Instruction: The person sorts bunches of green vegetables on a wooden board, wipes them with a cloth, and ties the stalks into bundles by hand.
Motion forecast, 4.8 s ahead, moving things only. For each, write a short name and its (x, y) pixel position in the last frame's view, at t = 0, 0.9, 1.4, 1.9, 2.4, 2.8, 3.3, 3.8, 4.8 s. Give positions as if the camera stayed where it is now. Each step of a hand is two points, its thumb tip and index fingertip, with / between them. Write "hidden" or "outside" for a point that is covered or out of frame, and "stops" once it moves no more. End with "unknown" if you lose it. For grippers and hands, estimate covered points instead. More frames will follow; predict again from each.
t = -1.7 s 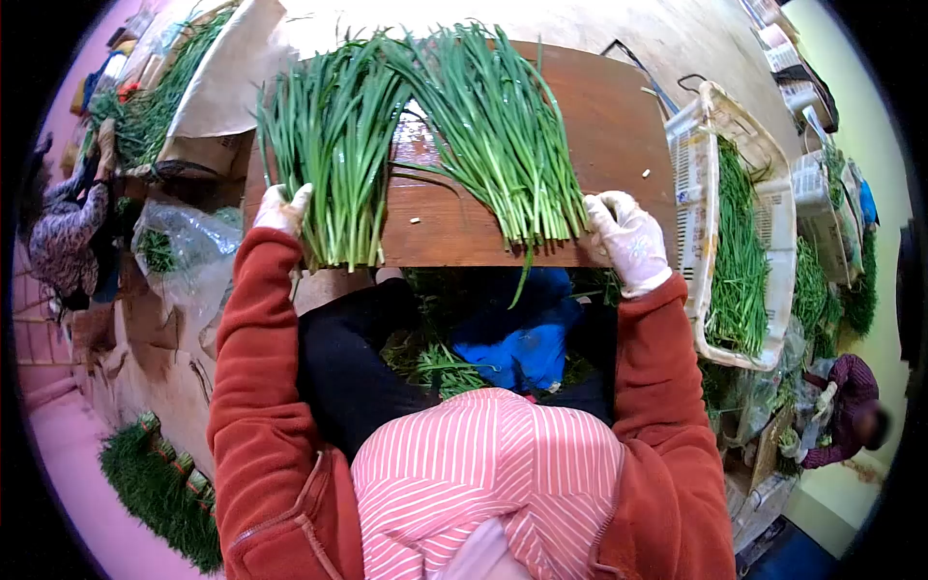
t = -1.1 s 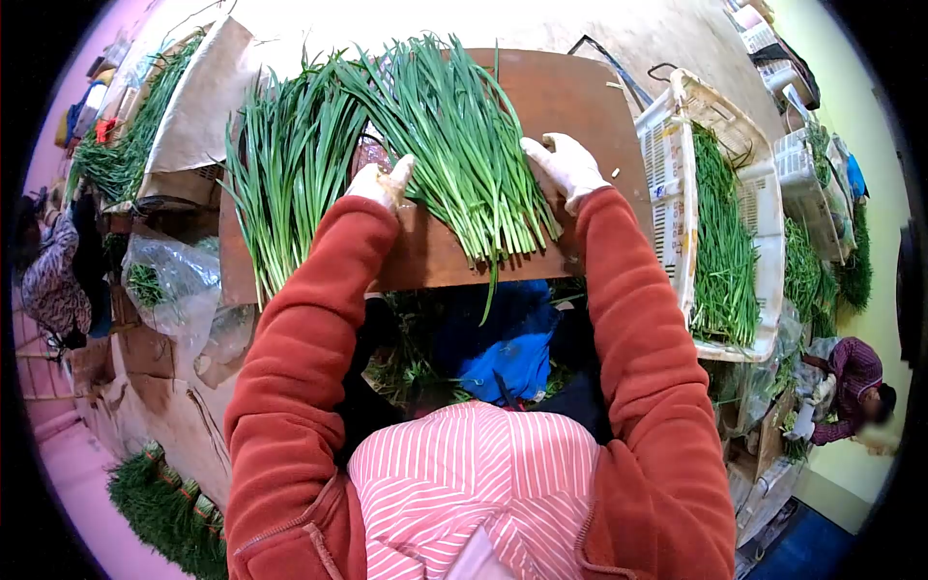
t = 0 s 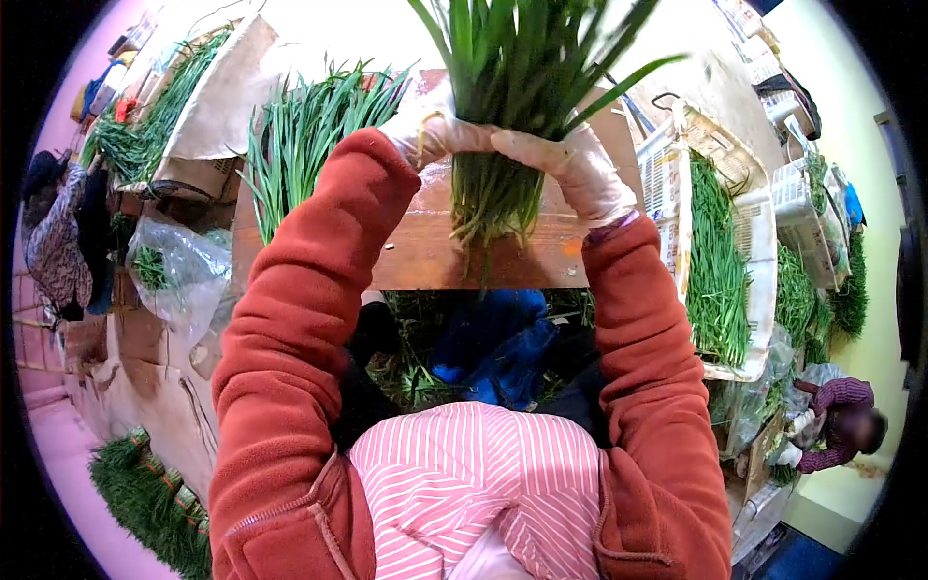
large bunch of green chives: (510, 109) (694, 309) (710, 360) (709, 389) (704, 410) (722, 394) (573, 242) (309, 292) (298, 289)
left hand: (522, 144)/(538, 95) (526, 304)/(511, 292) (459, 295)/(448, 288) (495, 319)/(500, 308) (582, 373)/(574, 363) (415, 339)/(402, 325) (504, 287)/(616, 270) (271, 269)/(265, 229) (231, 268)/(232, 256)
right hand: (507, 131)/(491, 103) (769, 292)/(756, 289) (796, 365)/(785, 359) (802, 405)/(822, 345) (794, 412)/(814, 342) (818, 411)/(841, 352) (512, 256)/(519, 205) (587, 254)/(592, 195) (526, 351)/(504, 350)

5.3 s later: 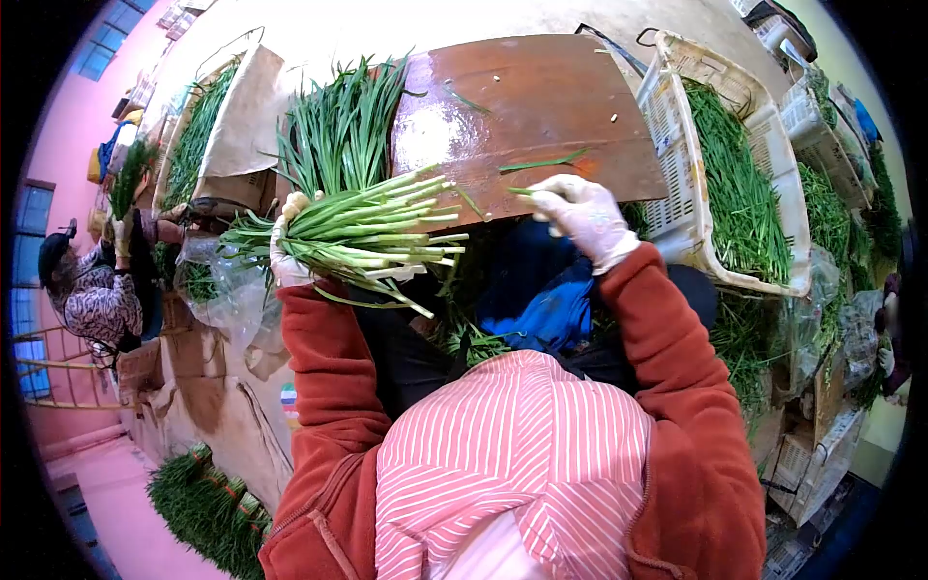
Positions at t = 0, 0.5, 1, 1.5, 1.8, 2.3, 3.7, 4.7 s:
large bunch of green chives: (345, 229) (347, 223) (416, 122) (450, 137) (449, 135) (443, 133) (426, 133) (428, 89)
blue cloth: (539, 297) (539, 297) (539, 297) (539, 297) (538, 295) (580, 179) (526, 211) (553, 128)
left hand: (278, 220)/(284, 203) (283, 206)/(286, 194) (361, 90)/(373, 77) (419, 102)/(425, 89) (418, 103)/(424, 90) (423, 106)/(424, 91) (426, 106)/(427, 93) (392, 72)/(433, 64)
right hand: (531, 203)/(530, 201) (503, 251)/(486, 259) (572, 240)/(589, 227) (549, 238)/(556, 215) (548, 255)/(554, 249) (624, 94)/(621, 97) (535, 215)/(520, 177) (438, 139)/(429, 130)

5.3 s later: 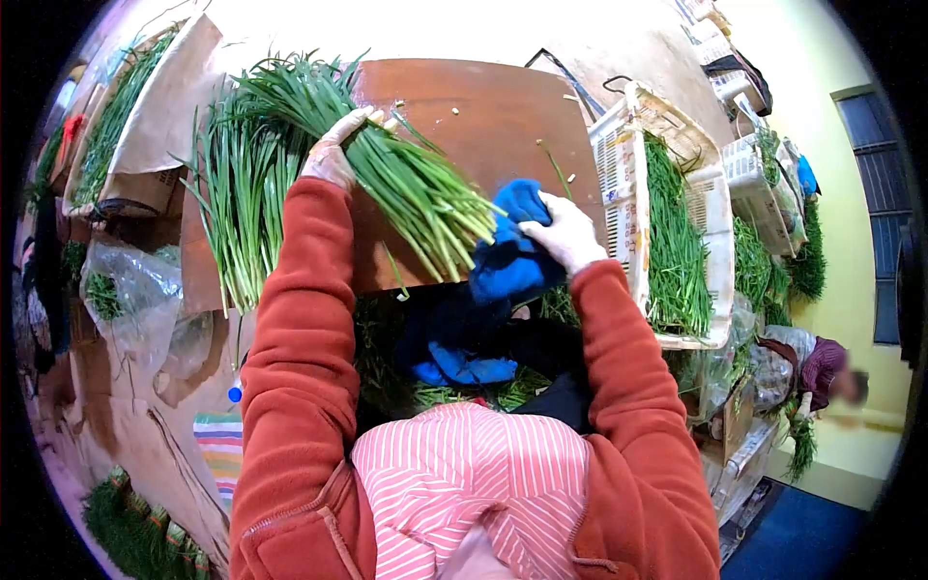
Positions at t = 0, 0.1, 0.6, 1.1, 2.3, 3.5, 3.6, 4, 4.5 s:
blue cloth: (510, 254) (549, 250) (440, 244) (534, 241) (428, 240) (447, 260) (439, 274) (468, 265) (515, 249)
left hand: (360, 113)/(373, 108) (366, 120)/(378, 116) (377, 137)/(384, 134) (376, 134)/(380, 132) (374, 137)/(374, 132) (365, 138)/(370, 129) (366, 139)/(372, 130) stops
right hand: (526, 229)/(544, 194) (588, 227)/(595, 210) (429, 266)/(420, 209) (543, 241)/(532, 205) (429, 223)/(423, 191) (471, 272)/(447, 237) (468, 280)/(442, 248) (497, 273)/(469, 245) (537, 254)/(523, 221)

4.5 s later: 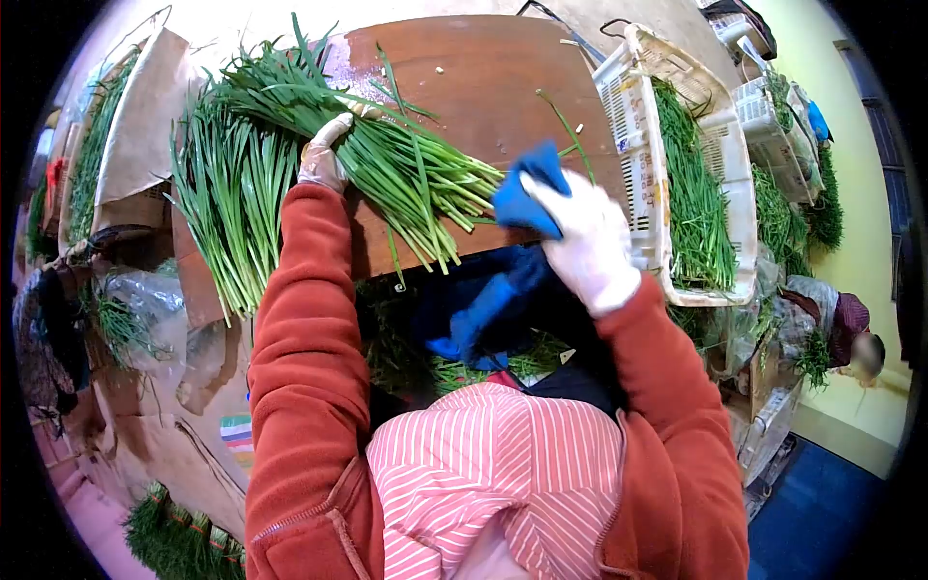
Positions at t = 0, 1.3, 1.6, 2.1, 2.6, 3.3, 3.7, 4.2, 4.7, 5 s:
large bunch of green chives: (374, 148) (419, 135) (423, 130) (347, 150) (366, 175) (373, 169) (366, 166) (346, 162) (344, 154) (353, 157)
blue cloth: (522, 217) (467, 355) stops
left hand: (348, 117)/(354, 111) (353, 159)/(343, 155) (417, 205)/(407, 198) (400, 206)/(412, 199) (391, 235)/(425, 230) (418, 240)/(440, 239) (380, 225)/(430, 223) (383, 212)/(407, 207) (393, 208)/(397, 198) (414, 229)/(420, 205)
right hand: (547, 219)/(527, 185) (485, 208)/(508, 217) (438, 240)/(469, 215) (399, 291)/(394, 248) (423, 202)/(419, 200) (407, 220)/(423, 216) (415, 240)/(411, 239) (517, 328)/(514, 312) (420, 245)/(439, 241) (416, 256)/(416, 256)

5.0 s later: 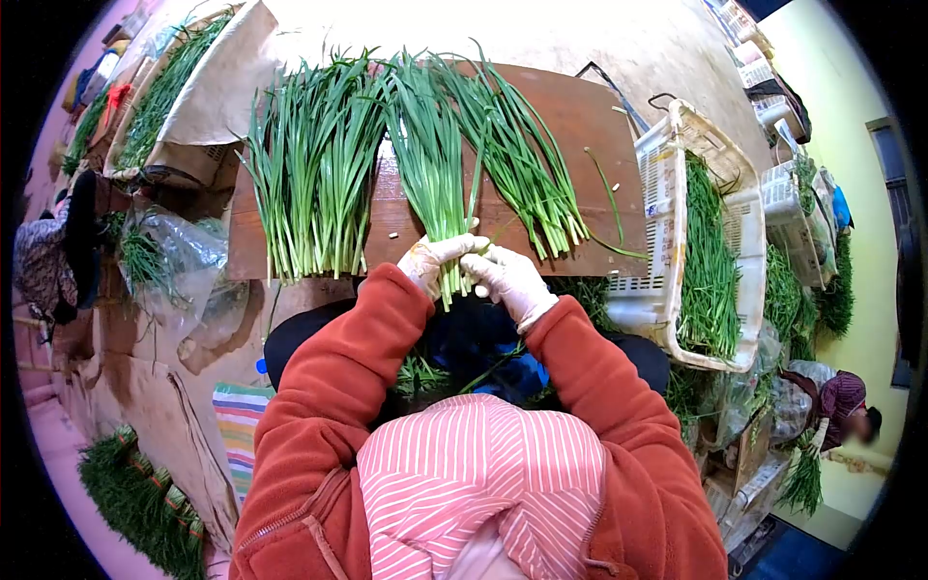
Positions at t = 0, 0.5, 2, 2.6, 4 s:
large bunch of green chives: (431, 167) (440, 178) (447, 181) (434, 194) (426, 190)
left hand: (468, 239)/(474, 223) (479, 247)/(488, 236) (452, 181)/(464, 201) (451, 199)/(464, 188) (456, 194)/(459, 195)
right hand: (467, 261)/(464, 263) (448, 265)/(451, 278) (439, 252)/(434, 263) (464, 282)/(441, 306) (489, 284)/(496, 267)

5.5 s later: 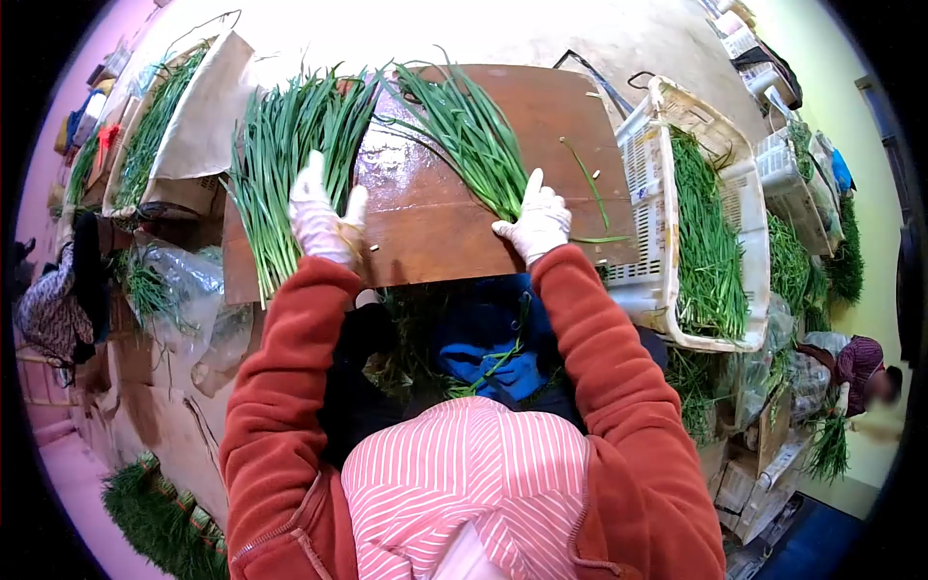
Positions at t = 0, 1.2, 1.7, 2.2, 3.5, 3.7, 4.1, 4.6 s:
small bunch of green chives: (476, 142) (358, 155) (389, 170) (387, 165) (305, 160) (326, 160) (420, 175) (383, 170)
left hand: (356, 189)/(312, 152) (379, 159)/(400, 137) (416, 183)/(424, 174) (410, 175)/(417, 163) (281, 144)/(311, 113) (330, 154)/(358, 127) (445, 212)/(454, 195) (407, 183)/(424, 181)
right hand: (497, 229)/(544, 172) (527, 346)/(529, 343) (455, 281)/(472, 280) (430, 260)/(447, 250) (552, 236)/(541, 254) (522, 154)/(503, 177) (433, 135)/(429, 160) (432, 281)/(430, 208)

